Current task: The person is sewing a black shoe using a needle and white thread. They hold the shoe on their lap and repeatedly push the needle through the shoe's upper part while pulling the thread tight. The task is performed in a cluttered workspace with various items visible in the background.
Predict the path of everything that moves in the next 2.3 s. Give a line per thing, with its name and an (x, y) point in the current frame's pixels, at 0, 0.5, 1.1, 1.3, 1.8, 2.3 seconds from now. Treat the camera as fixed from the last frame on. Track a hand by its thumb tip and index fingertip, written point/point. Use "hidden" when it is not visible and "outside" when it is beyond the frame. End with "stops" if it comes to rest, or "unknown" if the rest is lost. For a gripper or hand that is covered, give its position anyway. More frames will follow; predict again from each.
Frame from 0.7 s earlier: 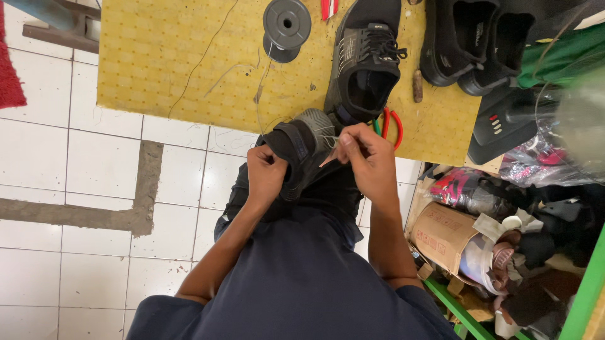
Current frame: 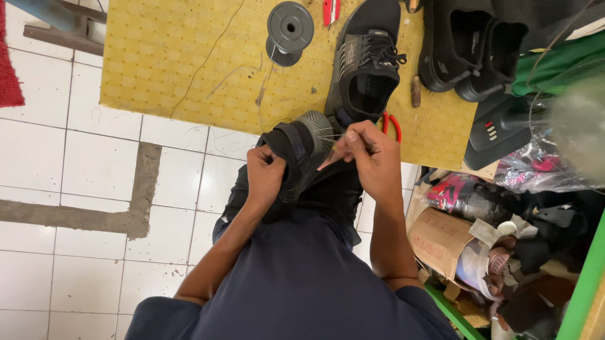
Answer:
black shoe with grey sole: (299, 151) (305, 154) (298, 153) (294, 154) (293, 154) (284, 156)
white thread with needle: (330, 138) (337, 134) (339, 158) (373, 170) (323, 148) (310, 138)
left hand: (281, 152)/(283, 171) (292, 156)/(285, 173) (281, 159)/(269, 173) (280, 163)/(272, 176) (271, 162)/(272, 175) (258, 165)/(255, 180)
right hand: (350, 136)/(343, 147) (353, 145)/(346, 141) (357, 172)/(351, 172) (401, 203)/(399, 198) (309, 167)/(322, 172) (297, 157)/(321, 145)

